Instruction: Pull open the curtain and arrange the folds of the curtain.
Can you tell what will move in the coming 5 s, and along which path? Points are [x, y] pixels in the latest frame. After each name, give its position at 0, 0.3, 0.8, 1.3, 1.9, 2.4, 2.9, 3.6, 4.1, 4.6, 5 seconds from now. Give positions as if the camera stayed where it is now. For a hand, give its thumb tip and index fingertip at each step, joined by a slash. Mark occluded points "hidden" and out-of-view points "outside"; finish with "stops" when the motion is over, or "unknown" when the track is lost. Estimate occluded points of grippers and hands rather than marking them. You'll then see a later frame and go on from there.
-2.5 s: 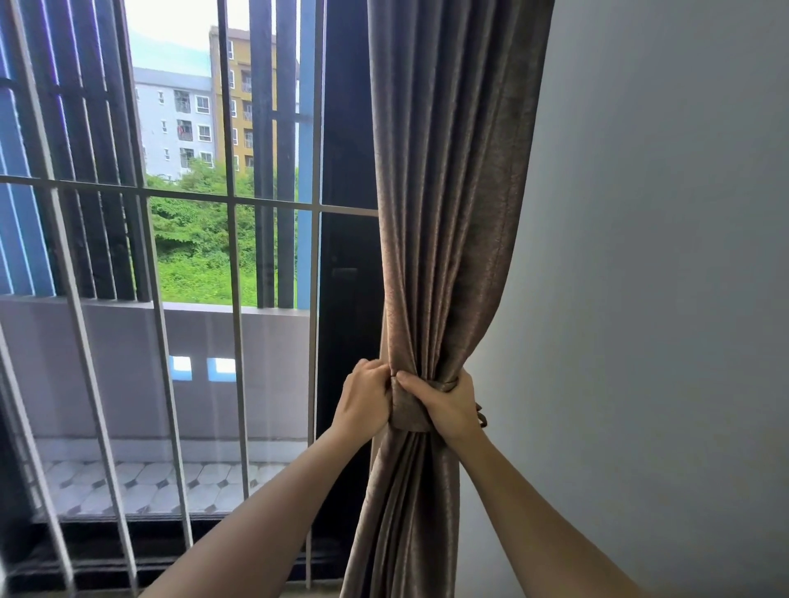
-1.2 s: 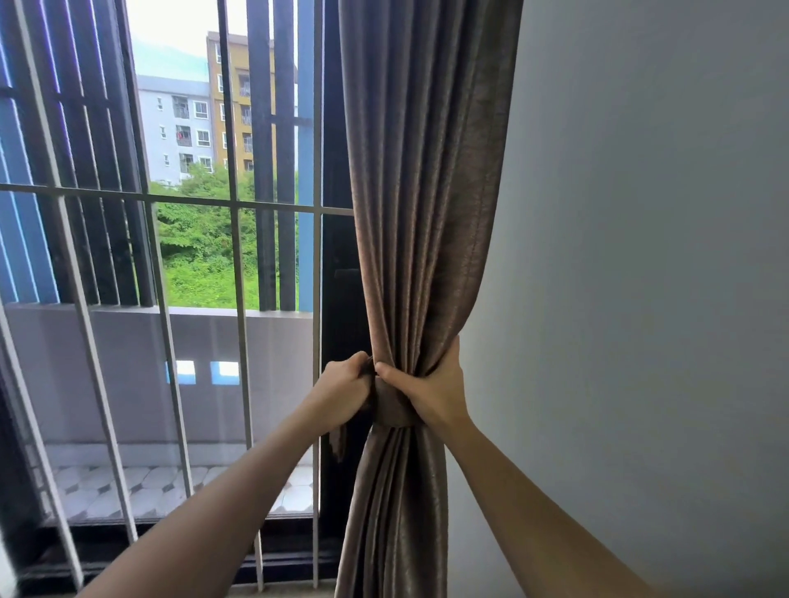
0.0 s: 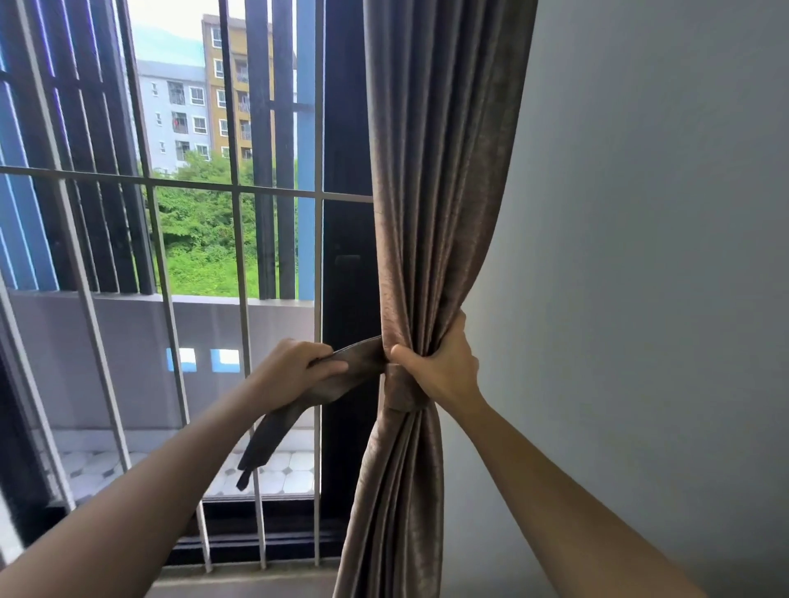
brown pleated curtain: [427, 265] [427, 270] [430, 275] [422, 279] [410, 269] [420, 264] [408, 268] [398, 272] [400, 274] [406, 284] [421, 279]
brown fabric tieback: [339, 374] [358, 382] [413, 386] [420, 377] [418, 365] [432, 356] [437, 365] [438, 352] [438, 351] [416, 358] [416, 358]
left hand: [347, 361]/[323, 377] [362, 381]/[337, 397] [406, 387]/[402, 395] [399, 379]/[404, 394] [415, 366]/[382, 335] [425, 348]/[411, 339] [413, 352]/[401, 343] [404, 347]/[391, 340] [408, 348]/[395, 339] [399, 438]/[384, 402] [390, 440]/[392, 421]
right hand: [389, 346]/[439, 307] [405, 375]/[434, 314] [416, 397]/[441, 346] [423, 406]/[418, 387] [428, 368]/[414, 370] [433, 360]/[457, 357] [453, 386]/[454, 417] [445, 379]/[441, 364] [443, 371]/[442, 361] [410, 426]/[418, 406] [411, 430]/[416, 421]

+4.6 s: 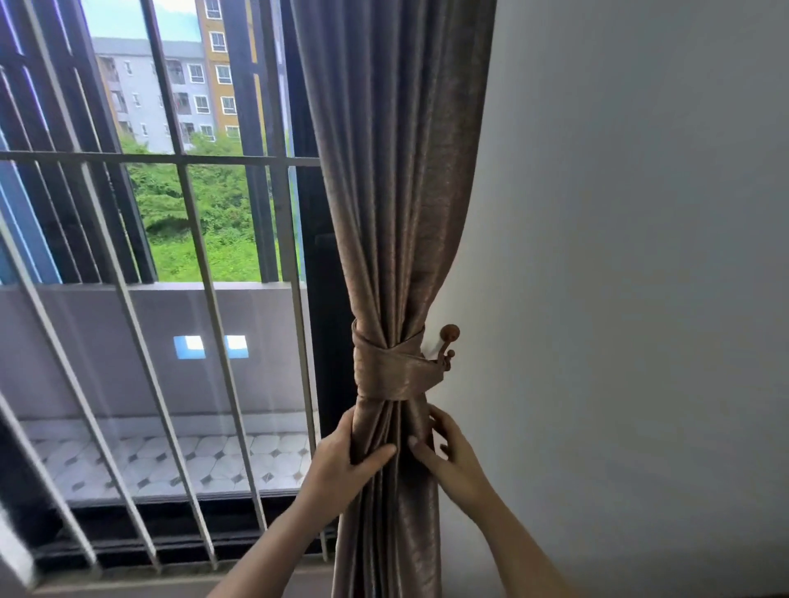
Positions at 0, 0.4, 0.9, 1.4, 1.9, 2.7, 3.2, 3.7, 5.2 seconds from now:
brown pleated curtain: [397, 265] [413, 259] [418, 237] [416, 209] [386, 209] [395, 225] [415, 221] [431, 216] [398, 213]
brown fabric tieback: [394, 374] [394, 374] [394, 374] [394, 374] [394, 374] [394, 374] [388, 369] [408, 376] [421, 380]
left hand: [395, 448]/[377, 405] [384, 451]/[388, 427] [390, 424]/[367, 362] [396, 230]/[372, 193] [345, 254]/[344, 238] [371, 232]/[365, 213] [434, 274]/[372, 217] [439, 288]/[433, 250] [408, 283]/[392, 291]
right hand: [408, 432]/[419, 406] [408, 439]/[414, 427] [482, 404]/[484, 371] [420, 268]/[430, 219] [389, 340]/[397, 270] [453, 181]/[412, 199] [421, 346]/[434, 316] [427, 389]/[420, 351] [451, 363]/[457, 357]

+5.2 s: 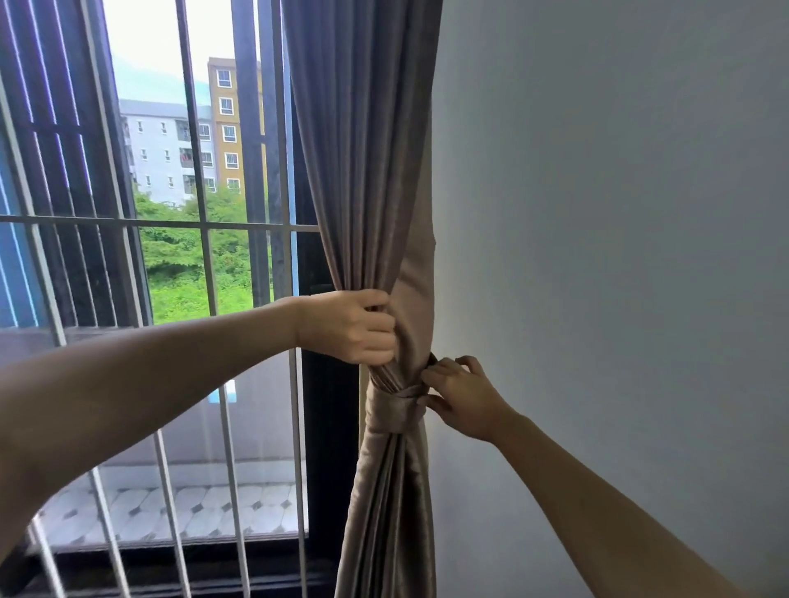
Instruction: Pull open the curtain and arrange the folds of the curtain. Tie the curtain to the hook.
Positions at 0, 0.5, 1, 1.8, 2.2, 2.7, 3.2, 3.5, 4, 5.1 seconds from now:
brown pleated curtain: [376, 271] [392, 271] [394, 297] [413, 306] [414, 316] [411, 330] [408, 314] [408, 333] [403, 301] hidden
left hand: [384, 326]/[371, 332] [388, 334]/[408, 330] [361, 382]/[395, 329] [386, 454]/[396, 424] [379, 479]/[380, 434] [378, 484]/[375, 477] [376, 477]/[359, 437] [321, 431]/[307, 394] [150, 414]/[130, 385] outside
right hand: [422, 395]/[428, 390] [417, 402]/[421, 397] [446, 421]/[452, 379] [389, 462]/[419, 434] [410, 474]/[435, 427] [413, 496]/[429, 452] [435, 464]/[454, 434] [406, 421]/[423, 382] [176, 422]/[200, 380] outside

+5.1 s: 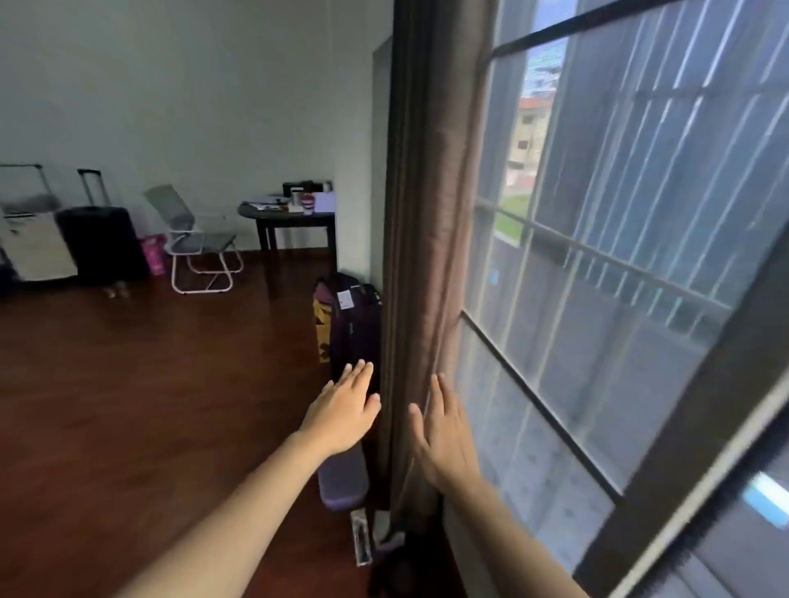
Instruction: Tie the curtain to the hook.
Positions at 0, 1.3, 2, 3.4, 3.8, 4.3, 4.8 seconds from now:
brown pleated curtain: [425, 259] [425, 259] [425, 259] [491, 266] [488, 261] [504, 265] [489, 255]
left hand: [375, 387]/[367, 355] [316, 265]/[324, 261] [382, 186]/[388, 175] [384, 239]/[387, 239] [399, 236]/[412, 237] stops
right hand: [409, 399]/[433, 368] [324, 285]/[345, 281] [377, 215]/[394, 205] [381, 281]/[398, 269] [386, 256]/[393, 244] [384, 283]/[395, 273] [398, 244]/[405, 232]

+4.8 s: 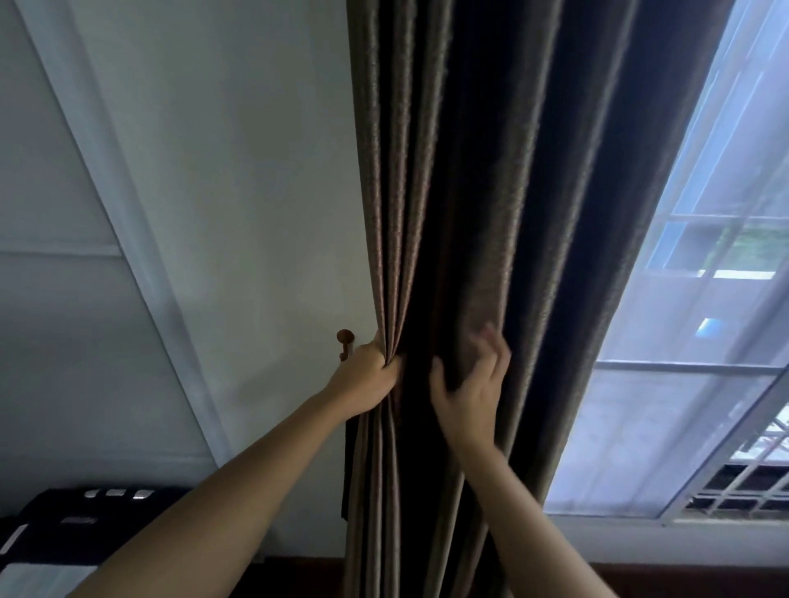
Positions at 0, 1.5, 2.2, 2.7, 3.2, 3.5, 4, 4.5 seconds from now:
brown pleated curtain: [475, 284] [471, 299] [476, 301] [469, 288] [476, 272] [464, 279] [449, 285] [449, 286]
left hand: [399, 354]/[403, 340] [402, 352]/[401, 345] [445, 369]/[437, 377] [412, 344]/[403, 353] [442, 344]/[434, 357] [448, 346]/[444, 361] [445, 356]/[434, 378] [477, 360]/[440, 345]
right hand: [440, 358]/[471, 329] [506, 273]/[561, 244] [421, 448]/[401, 417] [536, 328]/[594, 296] [504, 376]/[515, 328] [488, 400]/[464, 367] [457, 414]/[435, 370] [416, 447]/[403, 396]

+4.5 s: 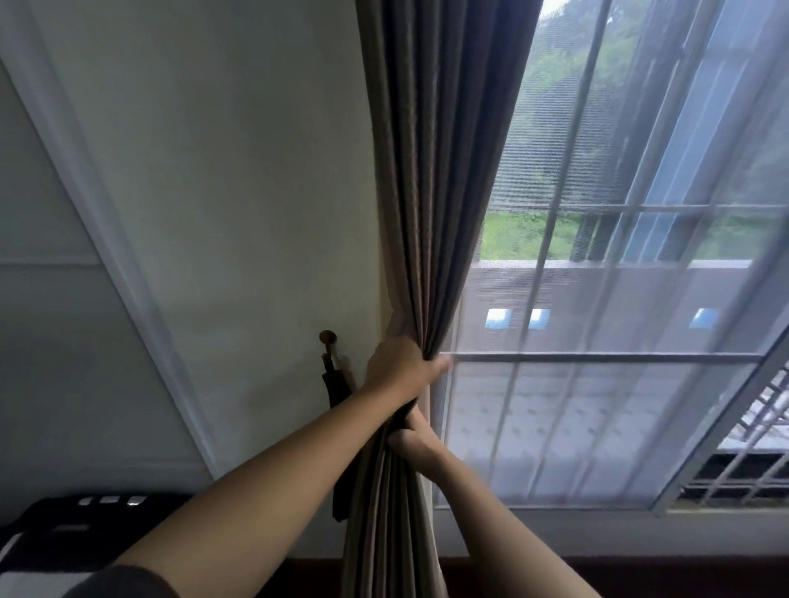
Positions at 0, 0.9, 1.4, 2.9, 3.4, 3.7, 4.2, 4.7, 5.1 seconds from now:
brown pleated curtain: [425, 284] [414, 269] [424, 274] [344, 282] [255, 279] [226, 283] [294, 295] [406, 289] [416, 273]
brown fabric tieback: [339, 401] [339, 401] [339, 401] hidden [338, 431] [338, 434] [387, 435] [461, 395] [464, 367]
left hand: [450, 355]/[416, 342] [401, 379]/[398, 386] [413, 350]/[404, 341] [382, 369]/[367, 355] [289, 356]/[270, 353] [260, 350]/[236, 349] [326, 362]/[315, 360] [426, 359]/[417, 354] [435, 331]/[418, 314]
right hand: [393, 443]/[381, 394] [435, 312]/[409, 310] [432, 332]/[408, 327] [336, 409]/[331, 392] [326, 397]/[326, 402] [317, 403]/[326, 395] [374, 404]/[388, 425] [454, 380]/[467, 393] [458, 367]/[469, 369]

